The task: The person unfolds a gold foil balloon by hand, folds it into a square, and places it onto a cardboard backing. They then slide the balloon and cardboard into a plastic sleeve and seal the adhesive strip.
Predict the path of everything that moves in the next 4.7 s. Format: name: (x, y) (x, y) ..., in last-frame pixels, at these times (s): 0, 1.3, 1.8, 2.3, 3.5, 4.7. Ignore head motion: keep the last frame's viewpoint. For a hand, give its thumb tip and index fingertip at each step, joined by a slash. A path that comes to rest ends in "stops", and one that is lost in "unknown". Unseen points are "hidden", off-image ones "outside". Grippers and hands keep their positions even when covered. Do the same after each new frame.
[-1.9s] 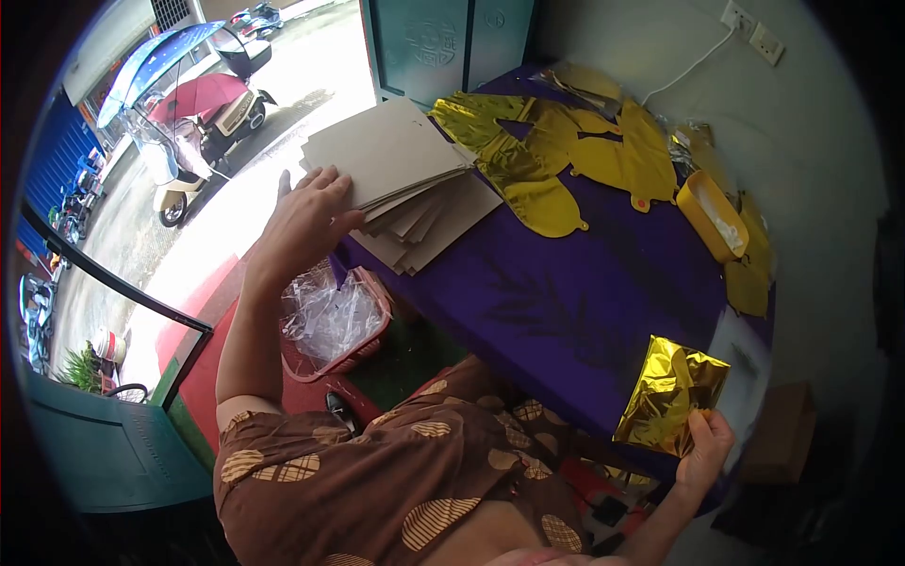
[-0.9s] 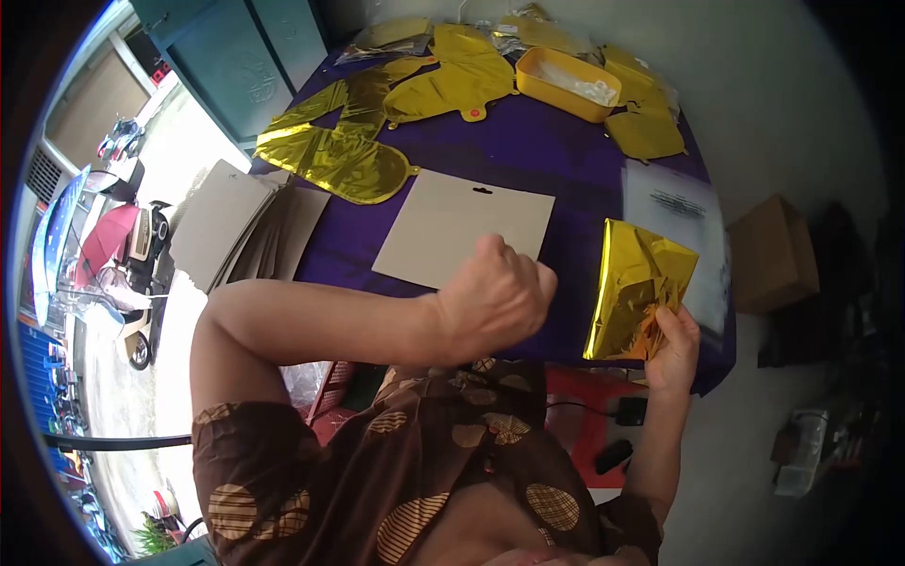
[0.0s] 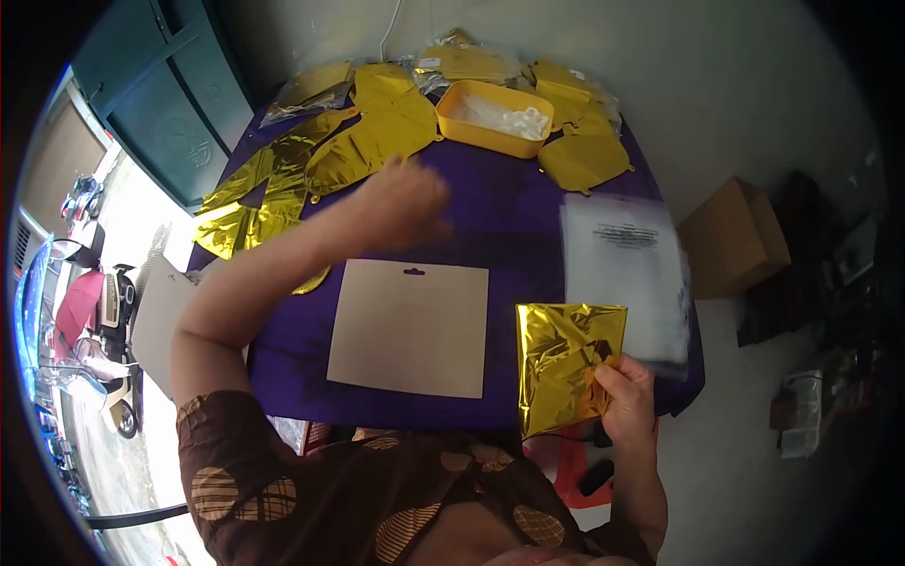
folded gold foil balloon: (568, 365) (562, 369) (562, 370) (578, 363) (413, 338) (417, 334)
left hand: (440, 231)/(423, 209) (509, 110)/(515, 110) (536, 107)/(532, 107) (460, 191)/(457, 187) (408, 391)/(397, 279) (419, 380)/(433, 307)
right hand: (601, 369)/(593, 359) (596, 370)/(589, 365) (596, 370)/(591, 367) (610, 369)/(600, 358) (401, 307)/(393, 297) (472, 294)/(480, 248)

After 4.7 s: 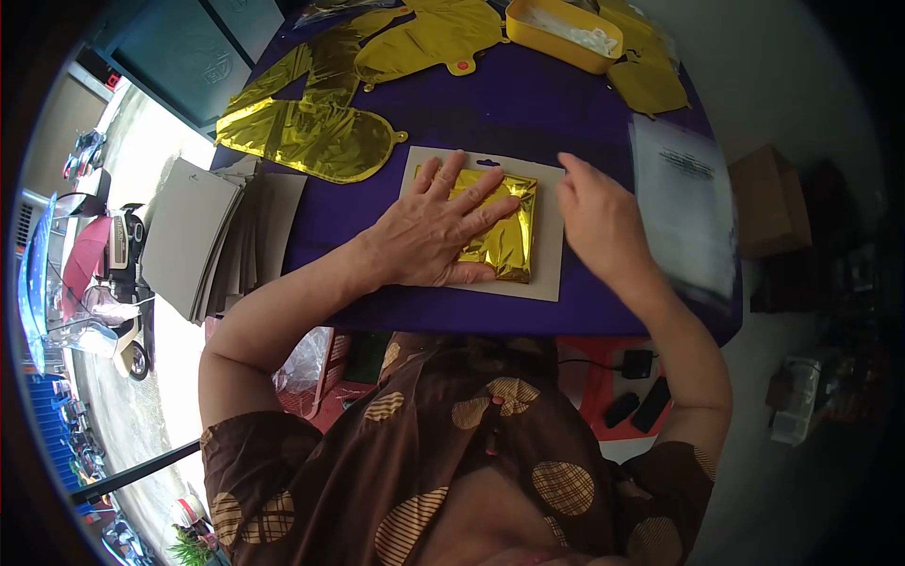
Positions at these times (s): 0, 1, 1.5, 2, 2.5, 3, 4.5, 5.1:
folded gold foil balloon: (495, 226) (495, 236) (498, 230) (496, 229) (497, 230) (497, 230) (494, 230) (524, 278)
cardboard backing card: (484, 225) (484, 225) (484, 225) (484, 225) (484, 225) (484, 225) (485, 224) (508, 266)
left hand: (493, 278)/(513, 199) (489, 278)/(508, 189) (490, 277)/(519, 212) (492, 278)/(521, 219) (494, 279)/(521, 219) (492, 281)/(522, 218) (493, 283)/(519, 219) (515, 322)/(546, 265)
right hand: (559, 188)/(571, 142) (512, 254)/(523, 194) (567, 278)/(544, 258) (574, 267)/(536, 262) (556, 281)/(545, 251) (567, 268)/(536, 260) (506, 364)/(526, 279) (547, 393)/(511, 383)

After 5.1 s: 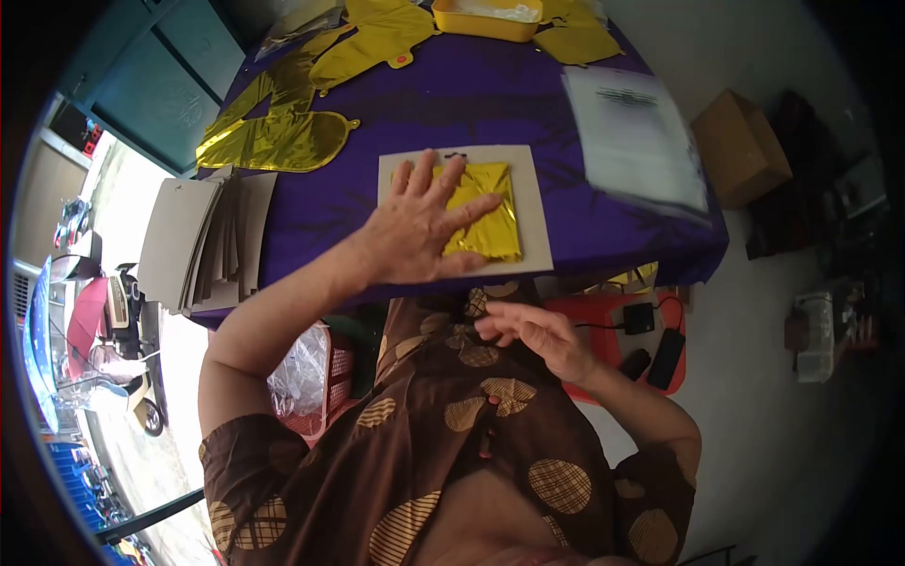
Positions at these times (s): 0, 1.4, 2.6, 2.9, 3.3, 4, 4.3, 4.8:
folded gold foil balloon: (478, 212) (544, 262) (728, 242) (746, 244) (654, 234) (553, 277) (538, 293) (522, 298)
cardboard backing card: (465, 212) (552, 261) (728, 233) (743, 234) (653, 231) (559, 271) (543, 286) (526, 290)
clear plastic sleeve: (633, 134) (633, 134) (628, 141) (617, 100) (430, 174) (422, 196) (422, 199) (430, 208)
left hand: (479, 258)/(497, 197) (545, 188)/(517, 127) (631, 137)/(621, 126) (626, 120)/(619, 106) (450, 218)/(436, 210) (453, 243)/(443, 242) (460, 257)/(447, 256) (466, 272)/(450, 266)
right hand: (525, 320)/(490, 324) (597, 293)/(568, 279) (751, 284)/(739, 256) (759, 291)/(751, 257) (702, 263)/(682, 236) (611, 273)/(592, 249) (591, 282)/(572, 264) (573, 287)/(550, 273)

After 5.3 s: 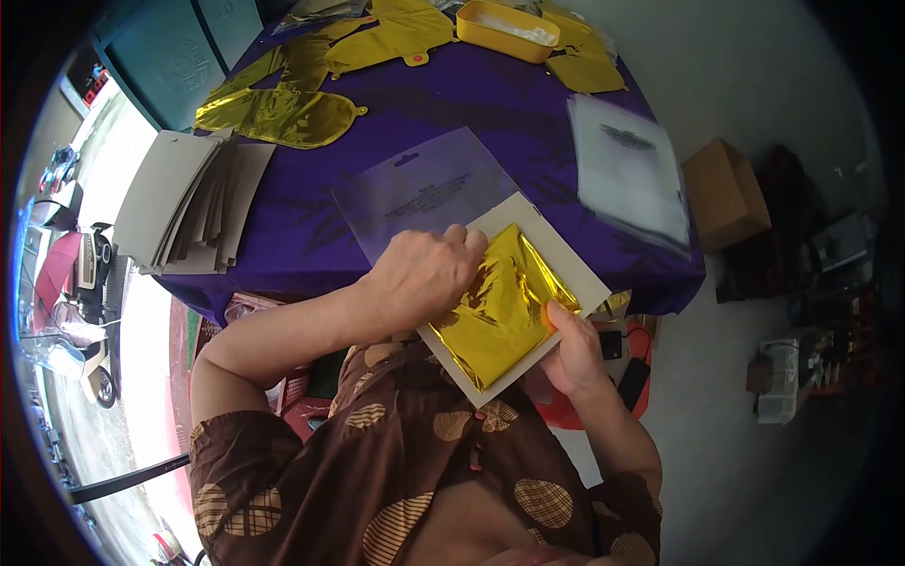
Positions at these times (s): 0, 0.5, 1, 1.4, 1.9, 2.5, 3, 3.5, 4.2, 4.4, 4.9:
folded gold foil balloon: (501, 306) (494, 308) (489, 309) (482, 316) (492, 302) (487, 295) (446, 339) (457, 384) (459, 373) (456, 339) (451, 249)
cardboard backing card: (505, 299) (499, 301) (495, 301) (489, 304) (497, 294) (491, 285) (448, 327) (460, 372) (467, 357) (461, 328) (452, 246)
clear plastic sleeve: (428, 202) (423, 204) (422, 206) (415, 206) (448, 200) (468, 196) (438, 233) (476, 285) (468, 347) (461, 320) (452, 247)
left hand: (464, 269)/(461, 249) (440, 285)/(438, 266) (427, 308)/(419, 287) (475, 266)/(472, 246) (421, 287)/(419, 273) (372, 272)/(368, 275) (393, 298)/(408, 283) (416, 342)/(430, 323) (402, 404)/(414, 394) (407, 373)/(418, 371) (399, 294)/(391, 299)
right hand: (554, 302)/(531, 282) (546, 310)/(526, 284) (543, 311)/(525, 289) (531, 318)/(512, 293) (543, 310)/(526, 286) (547, 310)/(521, 295) (517, 372)/(491, 357) (546, 319)/(517, 311) (517, 402)/(503, 392) (543, 350)/(513, 356) (495, 302)/(469, 312)

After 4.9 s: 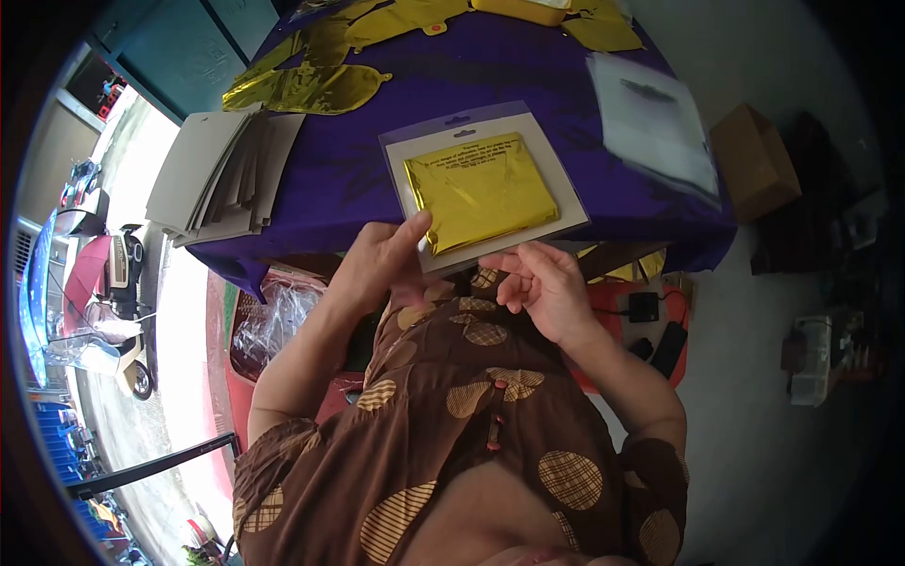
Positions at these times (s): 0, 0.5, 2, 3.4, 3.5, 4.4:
folded gold foil balloon: (481, 192) (486, 177) (507, 91) (454, 97) (456, 100) (456, 113)
cardboard backing card: (482, 190) (486, 174) (518, 93) (454, 88) (456, 91) (463, 109)
clear plastic sleeve: (481, 184) (484, 168) (523, 93) (455, 89) (457, 95) (468, 116)
thin white plastic straw: hidden hidden hidden hidden outside (563, 165)
left hand: (432, 237)/(424, 246) (500, 247)/(510, 205) (428, 130)/(451, 77) (431, 100)/(426, 76) (429, 99)/(427, 76) (512, 151)/(510, 128)
right hand: (527, 242)/(502, 254) (523, 246)/(501, 260) (530, 117)/(497, 146) outside outside (581, 186)/(591, 174)

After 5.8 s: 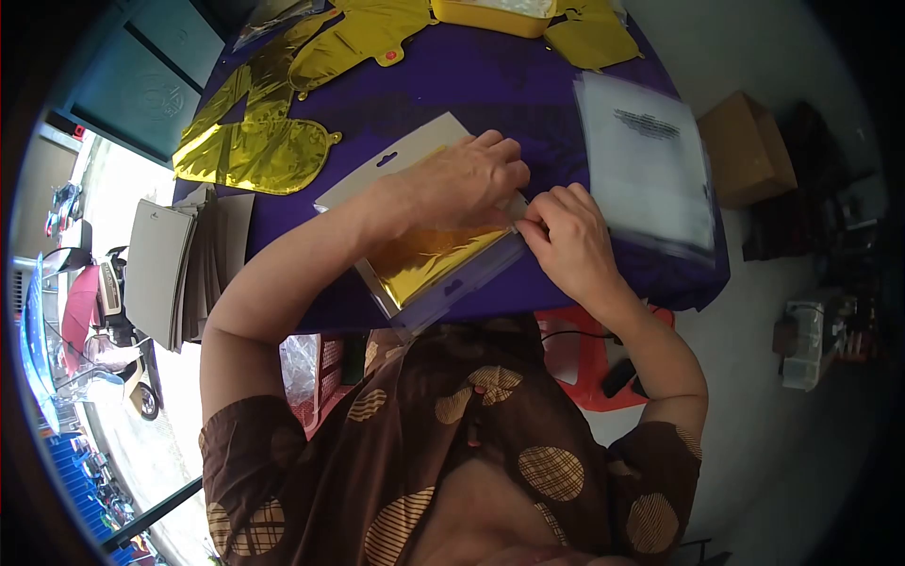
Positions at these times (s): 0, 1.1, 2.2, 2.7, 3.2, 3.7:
folded gold foil balloon: (431, 252) (441, 240) (454, 235) (450, 319) (426, 327) (436, 328)
cardboard backing card: (421, 226) (423, 234) (427, 246) (429, 328) (410, 341) (418, 337)
clear plastic sleeve: (427, 233) (439, 230) (426, 243) (427, 323) (409, 339) (418, 337)
left hand: (498, 217)/(513, 184) (500, 164)/(502, 152) (351, 177)/(361, 140) (349, 261)/(362, 221) (315, 266)/(322, 245) (326, 275)/(321, 217)
right hand: (526, 225)/(538, 222) (562, 190)/(573, 160) (749, 136)/(743, 127) (548, 242)/(496, 215) (532, 265)/(495, 260) (654, 194)/(619, 244)

